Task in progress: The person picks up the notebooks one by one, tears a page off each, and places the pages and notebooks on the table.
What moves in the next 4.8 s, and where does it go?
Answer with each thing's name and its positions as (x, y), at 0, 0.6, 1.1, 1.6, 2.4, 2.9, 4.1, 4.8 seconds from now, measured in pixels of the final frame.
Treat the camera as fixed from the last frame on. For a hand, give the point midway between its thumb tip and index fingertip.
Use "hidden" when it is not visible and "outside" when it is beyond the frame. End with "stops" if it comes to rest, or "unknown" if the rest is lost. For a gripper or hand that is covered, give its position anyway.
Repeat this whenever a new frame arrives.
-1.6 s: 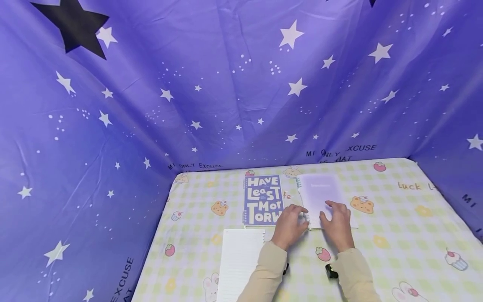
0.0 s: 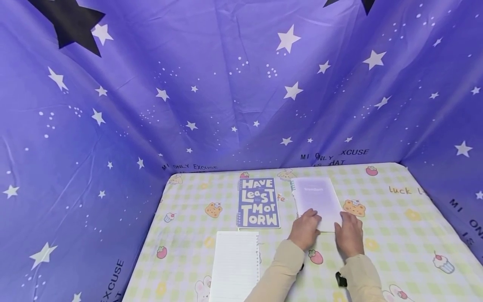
left hand: (327, 226) (327, 227) (328, 224) (329, 223) (328, 224) (328, 221) (322, 211) (311, 209)
right hand: (347, 220) (348, 220) (350, 217) (351, 217) (352, 213) (347, 209) (327, 202) (311, 203)

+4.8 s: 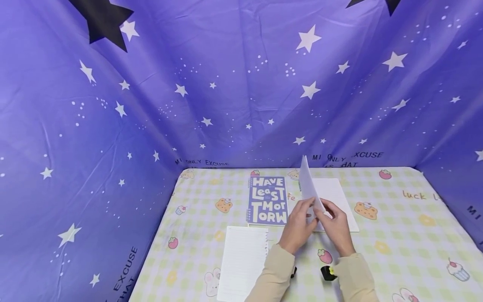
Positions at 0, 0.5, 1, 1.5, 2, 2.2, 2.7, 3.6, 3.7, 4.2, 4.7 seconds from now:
light purple spiral notebook: (323, 201) (319, 202) (315, 202) (312, 202) stops
white notebook page: hidden hidden (297, 188) (294, 190) (289, 196) (287, 197) (285, 200) (285, 203) (286, 203) (287, 201) (293, 207)
left hand: (323, 208) (315, 205) (304, 203) (294, 206) (283, 208) (279, 209) (274, 210) (274, 218) (274, 218) (290, 205) (305, 189)
right hand: (323, 203) (318, 204) (306, 210) (300, 215) (295, 220) (294, 222) (294, 225) (299, 227) (299, 226) (312, 219) (321, 225)

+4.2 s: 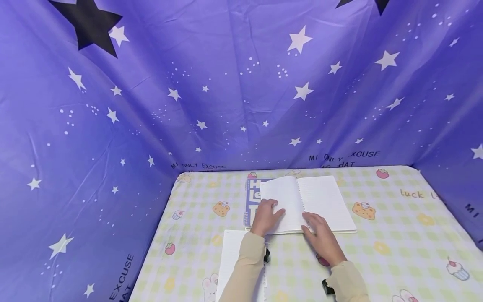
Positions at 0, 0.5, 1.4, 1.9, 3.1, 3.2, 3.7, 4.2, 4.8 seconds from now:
white notebook page: (284, 203) (290, 208) (289, 211) (295, 212) (292, 211) (292, 211) (297, 214) (299, 216) (297, 211)
left hand: (287, 207) (301, 191) (300, 184) (297, 187) (290, 189) (292, 190) (301, 199) (303, 203) (299, 195)
right hand: (310, 221) (319, 227) (318, 232) stops

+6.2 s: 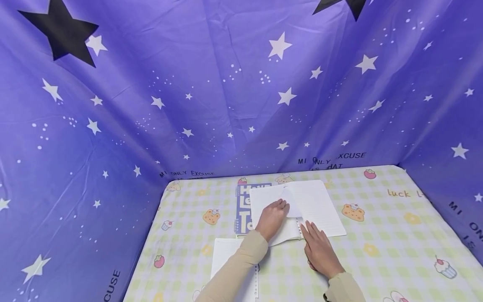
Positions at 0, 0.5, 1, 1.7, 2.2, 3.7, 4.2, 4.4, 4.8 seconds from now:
white notebook page: (291, 214) (295, 214) (296, 214) (297, 215) (300, 216) (294, 231) (295, 239) (295, 245) (297, 251)
left hand: (293, 208) (297, 210) (298, 210) (301, 212) (307, 220) (291, 243) (292, 250) (294, 257) (296, 266)

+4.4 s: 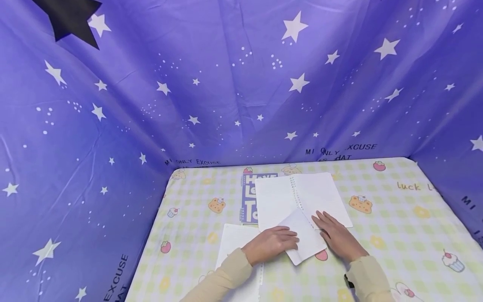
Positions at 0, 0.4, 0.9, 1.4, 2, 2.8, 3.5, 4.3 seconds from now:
white notebook page: (302, 237) (304, 242) (305, 245) (307, 253) (307, 259) (300, 260) (305, 261) (302, 216)
left hand: (301, 248) (303, 257) (306, 261) (309, 274) (314, 284) outside (322, 280) (298, 207)
right hand: (324, 226) (322, 226) (322, 226) (322, 226) (322, 227) (323, 226) (323, 226) (331, 214)

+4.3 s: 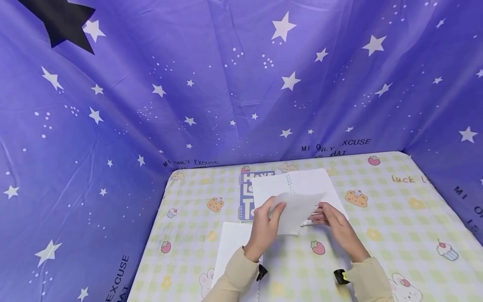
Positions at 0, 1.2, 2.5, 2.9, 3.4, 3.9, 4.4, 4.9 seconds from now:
light purple spiral notebook: (297, 188) (297, 188) (297, 188) (297, 188) (297, 188) (297, 188) (297, 188) (296, 198)
white notebook page: (297, 211) (304, 242) (309, 263) stops
left hand: (293, 202) (285, 225) (289, 244) (289, 244) (290, 237) (289, 232) (278, 222) (269, 221)
right hand: (326, 209) (330, 232) (338, 265) (338, 266) (337, 263) (338, 257) (333, 240) (316, 223)

